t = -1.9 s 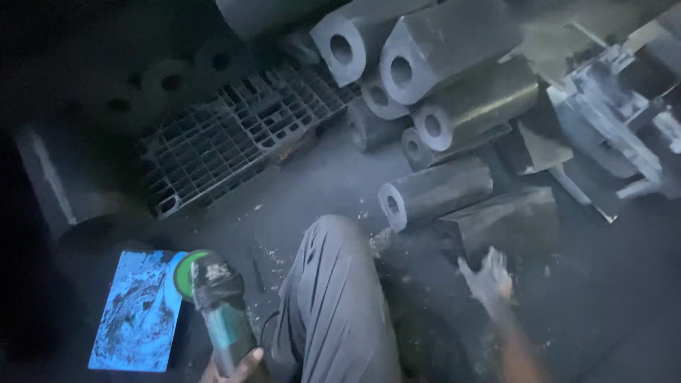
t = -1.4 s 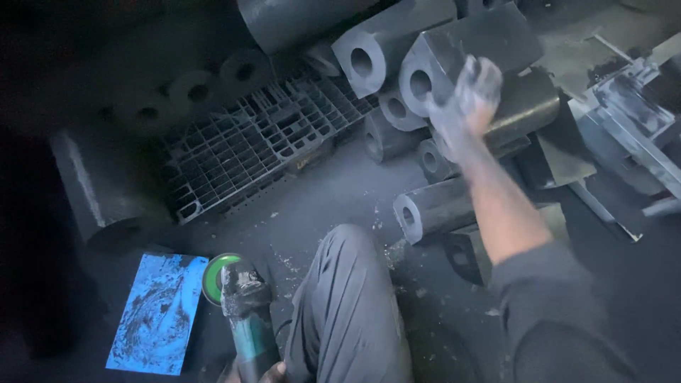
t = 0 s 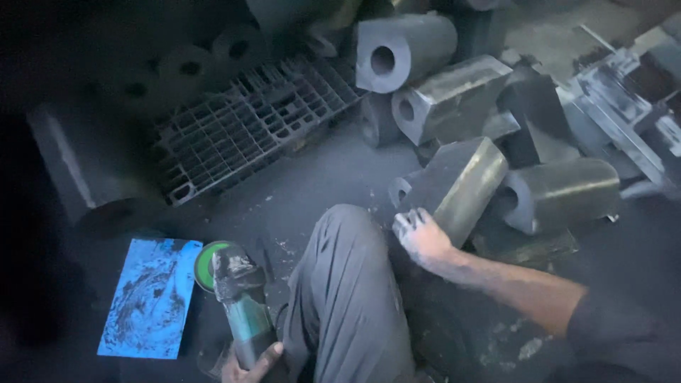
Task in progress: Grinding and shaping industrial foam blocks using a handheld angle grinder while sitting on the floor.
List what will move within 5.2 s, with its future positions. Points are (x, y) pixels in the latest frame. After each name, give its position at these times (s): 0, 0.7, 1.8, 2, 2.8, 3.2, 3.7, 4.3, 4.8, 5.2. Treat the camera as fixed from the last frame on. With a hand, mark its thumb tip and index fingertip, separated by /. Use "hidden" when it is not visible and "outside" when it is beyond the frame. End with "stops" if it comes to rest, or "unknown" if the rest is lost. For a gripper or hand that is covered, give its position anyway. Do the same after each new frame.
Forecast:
teal angle grinder with green disc: (245, 311) (235, 321) (229, 336) (223, 340) outside outside outside outside outside outside
gray arched foam block with hole: (452, 191) (502, 163) (434, 163) (429, 178) (378, 154) (350, 172) (169, 282) (159, 304) (144, 311) (137, 321)
left hand: (278, 354)/(261, 331) (267, 363)/(254, 340) (265, 372)/(255, 361) (263, 374)/(256, 367) outside outside outside outside outside outside
right hand: (407, 236)/(400, 223) (502, 173)/(525, 141) (452, 136)/(491, 132) (430, 150)/(474, 138) (361, 161)/(374, 134) (335, 162)/(358, 138) (200, 291)/(167, 278) (176, 359)/(136, 311) (162, 357)/(129, 327) (150, 372)/(123, 341)

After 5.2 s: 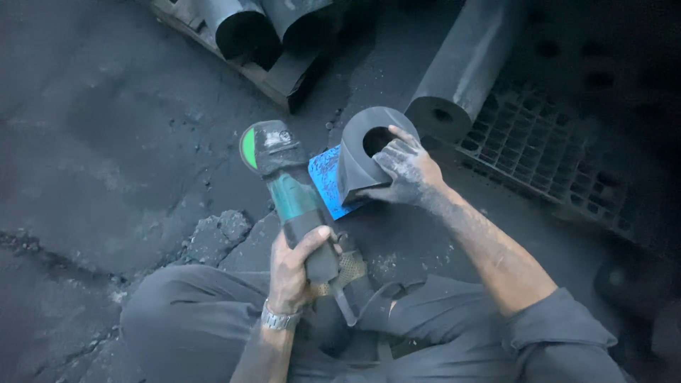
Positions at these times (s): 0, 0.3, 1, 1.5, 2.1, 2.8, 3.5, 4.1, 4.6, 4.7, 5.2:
teal angle grinder with green disc: (291, 191) (289, 196) (294, 198) (296, 194) (288, 193) (287, 191) (299, 192) (371, 228) (467, 241) (461, 237) (419, 243)
blue rectangular board: (340, 179) (340, 179) (339, 162) (345, 168) (348, 173) (339, 173) (330, 182) stops
left hand: (324, 230)/(325, 229) (321, 235)/(321, 235) (324, 239)/(328, 233) (325, 232)/(331, 232) (322, 230)/(326, 230) (322, 229)/(324, 225) (332, 234)/(335, 234) (385, 289)/(384, 254) (470, 280)/(457, 277) (462, 279)/(440, 268) (412, 276)/(415, 261)
right hand: (363, 193)/(376, 158) (445, 112)/(428, 117) (395, 154)/(397, 144) (392, 163)/(394, 160) (348, 242)/(345, 228) (317, 226)/(314, 200) (379, 198)/(388, 164) (405, 265)/(392, 250) (471, 252)/(455, 234) (468, 246)/(448, 234) (425, 240)/(410, 237)

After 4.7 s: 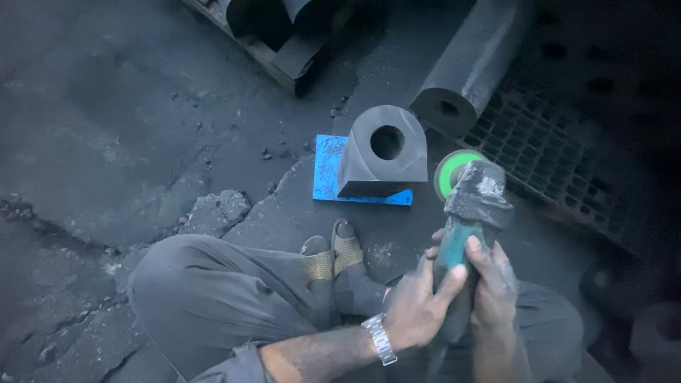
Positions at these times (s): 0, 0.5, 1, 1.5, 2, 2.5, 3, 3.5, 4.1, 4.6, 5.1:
teal angle grinder with green disc: (465, 234) (423, 237) (413, 227) (417, 226) (426, 226) (429, 213) (432, 206) (428, 218) (506, 248) (475, 253) (447, 226)
left hand: (464, 275)/(440, 263) (415, 269)/(417, 255) (406, 260)/(411, 245) (401, 257)/(415, 244) (416, 254)/(417, 239) (419, 242)/(419, 231) (427, 235)/(428, 227) (436, 272)/(435, 243) (434, 185)/(394, 149) (386, 211)/(389, 168) (442, 279)/(439, 265)
right hand: (473, 243)/(452, 230) (430, 234)/(413, 231) (414, 227)/(404, 229) (412, 227)/(404, 232) (427, 223)/(414, 225) (427, 208)/(414, 216) (434, 202)/(421, 211) (430, 217)/(421, 217) (528, 246)/(500, 233) (488, 248)/(464, 240) (449, 223)/(436, 222)

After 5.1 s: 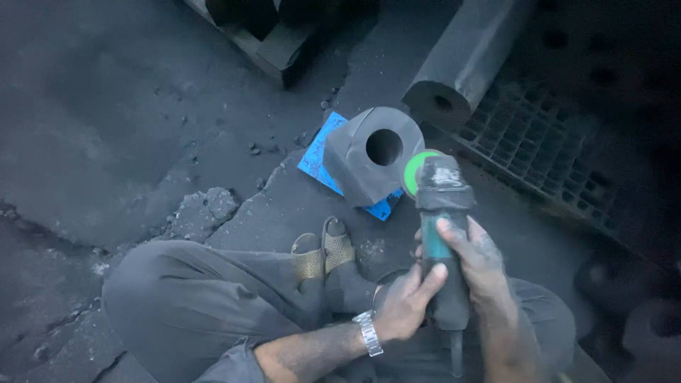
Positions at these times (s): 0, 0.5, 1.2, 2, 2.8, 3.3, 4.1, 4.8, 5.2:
teal angle grinder with green disc: (444, 226) (442, 232) (443, 235) (435, 243) (442, 242) (428, 235) (435, 234) (413, 217) (409, 220)
left hand: (437, 280)/(435, 265) (444, 282)/(448, 274) (443, 282)/(443, 269) (436, 289)/(438, 270) (436, 287)/(439, 272) (430, 285)/(434, 272) (430, 277)/(432, 264) (420, 263)/(422, 253) (415, 266)/(418, 258)
right hand: (445, 223)/(432, 222) (442, 228)/(435, 223) (440, 234)/(433, 232) (435, 241)/(426, 243) (438, 236)/(428, 242) (429, 234)/(425, 237) (426, 230)/(424, 237) (411, 220)/(405, 224) (407, 216)/(402, 220)

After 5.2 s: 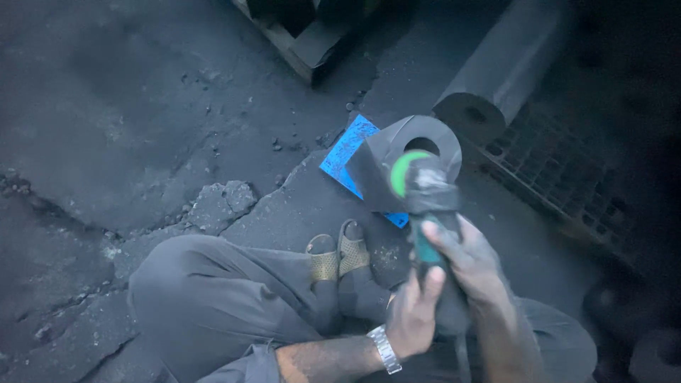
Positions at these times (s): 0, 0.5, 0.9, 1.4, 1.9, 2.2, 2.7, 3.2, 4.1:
teal angle grinder with green disc: (434, 226) (439, 231) (470, 237) (468, 237) (442, 248) (470, 237) (442, 239) (430, 226) (495, 264)
left hand: (439, 273)/(437, 265) (444, 285)/(443, 264) (455, 297)/(451, 285) (470, 288)/(465, 285) (457, 301)/(457, 280) (463, 304)/(464, 284) (453, 288)/(457, 266) (444, 276)/(441, 259) (387, 202)/(403, 160)
right hand: (435, 222)/(425, 225) (438, 229)/(430, 231) (475, 232)/(460, 232) (470, 236)/(460, 234) (440, 255)/(448, 245) (470, 236)/(461, 237) (441, 241)/(437, 231) (423, 232)/(427, 226) (509, 263)/(483, 249)

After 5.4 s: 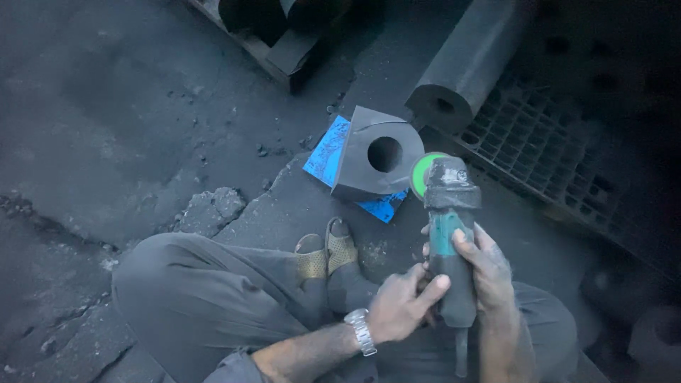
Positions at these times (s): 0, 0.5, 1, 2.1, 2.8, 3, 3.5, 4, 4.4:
teal angle grinder with green disc: (450, 223) (456, 215) (446, 216) (459, 208) (435, 233) (458, 231) (444, 242) (460, 243) (447, 247)
left hand: (448, 283)/(435, 285) (450, 270)/(451, 285) (441, 271)/(440, 289) (454, 266)/(451, 286) (445, 286)/(452, 291) (454, 290)/(453, 300) (446, 300)/(447, 306) (459, 303)/(456, 306) (451, 307)/(453, 308)
right hand: (457, 231)/(437, 222) (457, 225)/(441, 217) (442, 227)/(431, 219) (461, 216)/(447, 209) (433, 250)/(429, 233) (462, 242)/(446, 231) (450, 251)/(438, 238) (468, 256)/(451, 241) (451, 259)/(442, 243)

